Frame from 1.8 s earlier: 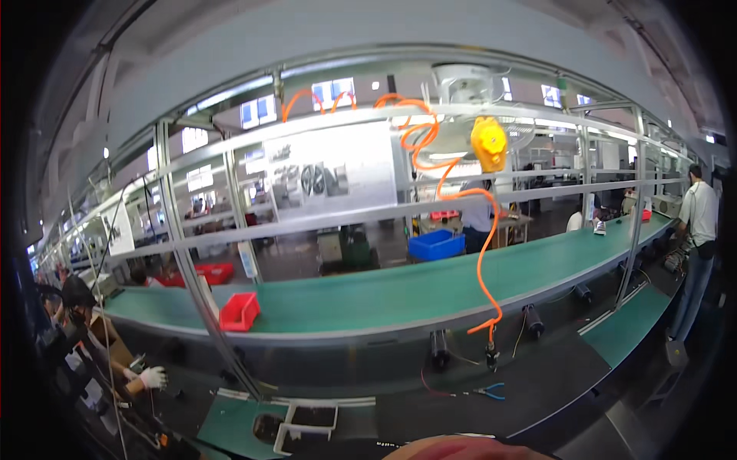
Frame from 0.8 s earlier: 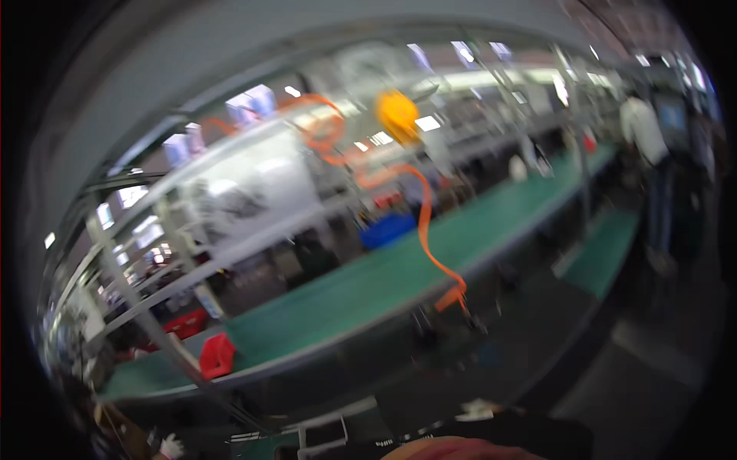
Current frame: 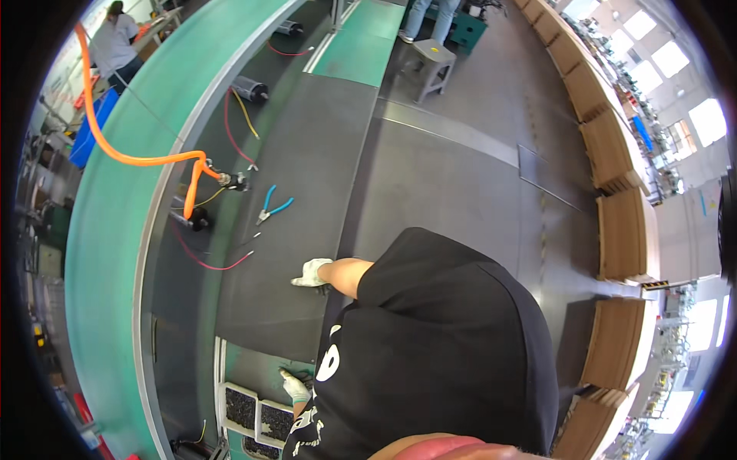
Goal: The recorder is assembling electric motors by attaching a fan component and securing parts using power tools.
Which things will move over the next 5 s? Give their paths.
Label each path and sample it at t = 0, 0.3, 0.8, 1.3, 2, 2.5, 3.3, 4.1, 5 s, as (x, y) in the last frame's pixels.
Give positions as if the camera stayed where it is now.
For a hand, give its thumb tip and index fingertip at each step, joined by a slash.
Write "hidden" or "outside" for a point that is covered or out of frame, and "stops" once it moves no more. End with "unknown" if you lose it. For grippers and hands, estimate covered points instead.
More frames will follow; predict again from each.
right hand: (294, 282)/(312, 275) (293, 281)/(312, 275) (296, 283)/(319, 279) (306, 274)/(313, 262) (289, 272)/(309, 278) (296, 272)/(312, 264) (295, 280)/(315, 270) (303, 275)/(320, 263) (298, 274)/(320, 270)

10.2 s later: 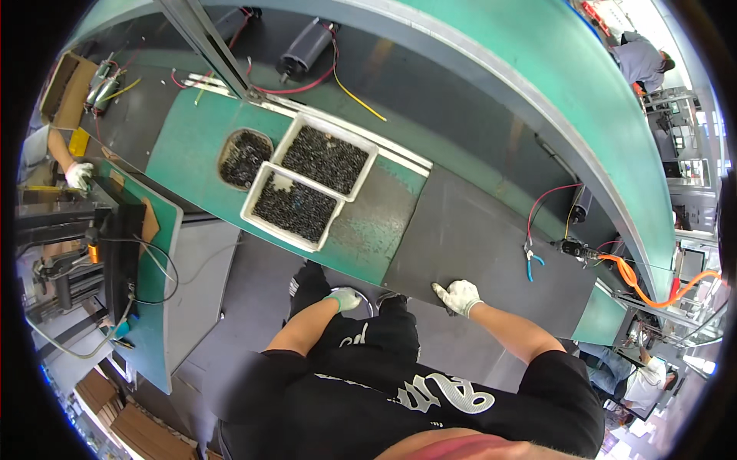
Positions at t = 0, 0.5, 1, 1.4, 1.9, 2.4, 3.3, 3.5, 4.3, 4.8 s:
grey cylindrical motor with wires: (306, 48) (306, 48) (306, 48) (306, 48) (306, 48) (323, 64) (353, 54) (406, 114) (459, 202) (450, 205)
round stool: (358, 305) (368, 329) (363, 310) hidden hidden hidden hidden hidden hidden hidden
left hand: (362, 301)/(356, 300) (370, 331)/(361, 328) (363, 307)/(354, 305) (366, 244)/(360, 237) (328, 240)/(328, 233) (205, 202)/(198, 199) (210, 196)/(196, 199) (206, 210)/(193, 206) (315, 150)/(314, 132) (328, 172)/(327, 161)
right hand: (436, 286)/(451, 303) (439, 302)/(458, 315) (439, 305)/(456, 314) (440, 302)/(455, 312) (457, 281)/(461, 298) (306, 89)/(311, 80) (372, 86)/(382, 78) (428, 157)/(441, 153) (455, 249)/(444, 261) (575, 254)/(584, 253)

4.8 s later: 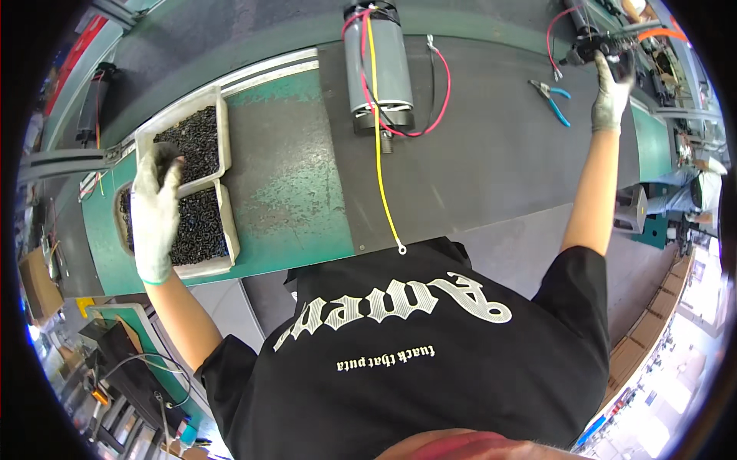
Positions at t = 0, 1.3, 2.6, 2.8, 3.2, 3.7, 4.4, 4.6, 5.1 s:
grey cylindrical motor with wires: (378, 69) (378, 69) (384, 105) (387, 106) (389, 110) (387, 113) (386, 110) (387, 107) (386, 104)
pneumatic screwdriver with orange hose: (599, 48) (382, 164) (400, 128) (393, 120) (408, 113) (428, 99) (423, 112) stops
small black screw: hidden (380, 180) (383, 140) (381, 133) (390, 130) (409, 122) (395, 129) (395, 130) hidden
left hand: (178, 164)/(174, 152) (361, 168)/(389, 176) (377, 140)/(398, 140) (378, 141)/(398, 142) (379, 143)/(407, 141) (377, 144)/(404, 142) (382, 141)/(412, 143) (385, 143)/(413, 144) (391, 143)/(415, 146)
right hand: (601, 60)/(611, 56) (523, 78)/(502, 25) (498, 62)/(504, 41) (489, 58)/(498, 41) (489, 57)/(494, 42) (501, 49)/(499, 35) (508, 56)/(496, 39) (502, 54)/(489, 36) (510, 58)/(492, 39)

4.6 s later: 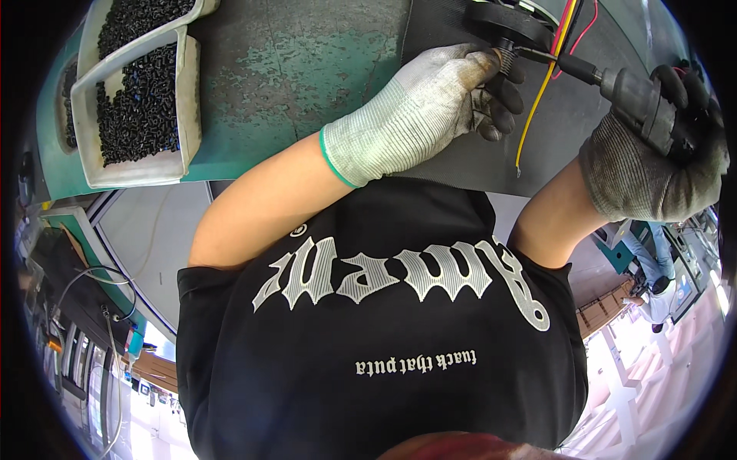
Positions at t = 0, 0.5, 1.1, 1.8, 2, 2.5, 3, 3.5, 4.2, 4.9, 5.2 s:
grey cylindrical motor with wires: (512, 15) (517, 12) outside outside outside outside outside outside outside (509, 27) (504, 23)
pneumatic screwdriver with orange hose: (645, 108) (639, 109) (639, 109) (632, 151) (639, 159) (649, 168) (697, 219) (688, 215) (681, 196) (633, 130) (625, 105)
small black screw: hidden hidden hidden hidden hidden hidden (615, 109) (594, 100) (577, 105) (529, 79) (530, 62)
left hand: (492, 56)/(520, 77) (500, 61)/(521, 82) (505, 61)/(505, 76) (127, 80)/(110, 74) (126, 71)/(117, 72) (91, 100)/(81, 91) (590, 98)/(626, 76) (571, 96)/(587, 61) (560, 80)/(555, 79) (516, 88)/(531, 118) (504, 63)/(519, 80)

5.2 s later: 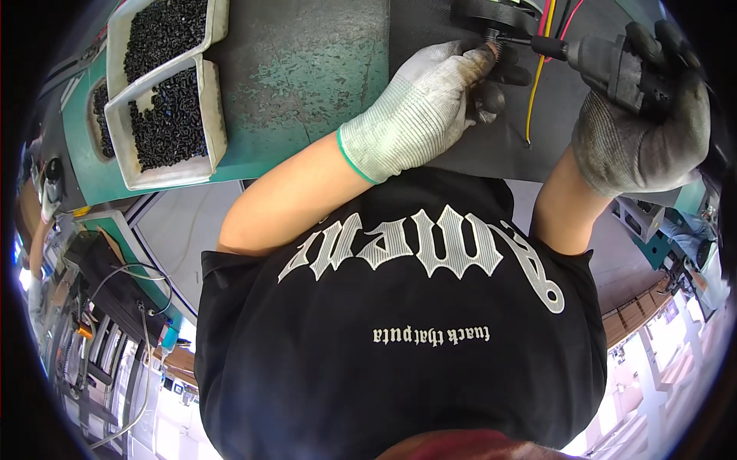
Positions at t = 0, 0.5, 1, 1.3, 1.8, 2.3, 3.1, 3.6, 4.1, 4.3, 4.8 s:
grey cylindrical motor with wires: (496, 10) (499, 15) outside outside outside stops
pneumatic screwdriver with orange hose: (622, 71) (609, 65) (640, 66) (708, 151) hidden hidden hidden hidden hidden hidden hidden
blue-handled pliers: (660, 91) (660, 91) (660, 91) (660, 91) (660, 91) (660, 91) (660, 91) (660, 109) hidden (710, 135) hidden
left hand: (489, 47)/(509, 62) (497, 52)/(507, 71) (497, 47)/(498, 68) (487, 53)/(460, 46) (96, 135)/(92, 135) (94, 113)/(88, 112) (93, 107)/(91, 103) (79, 122)/(81, 117) outside unknown
right hand: (665, 65)/(659, 30) (647, 55)/(639, 22) unknown

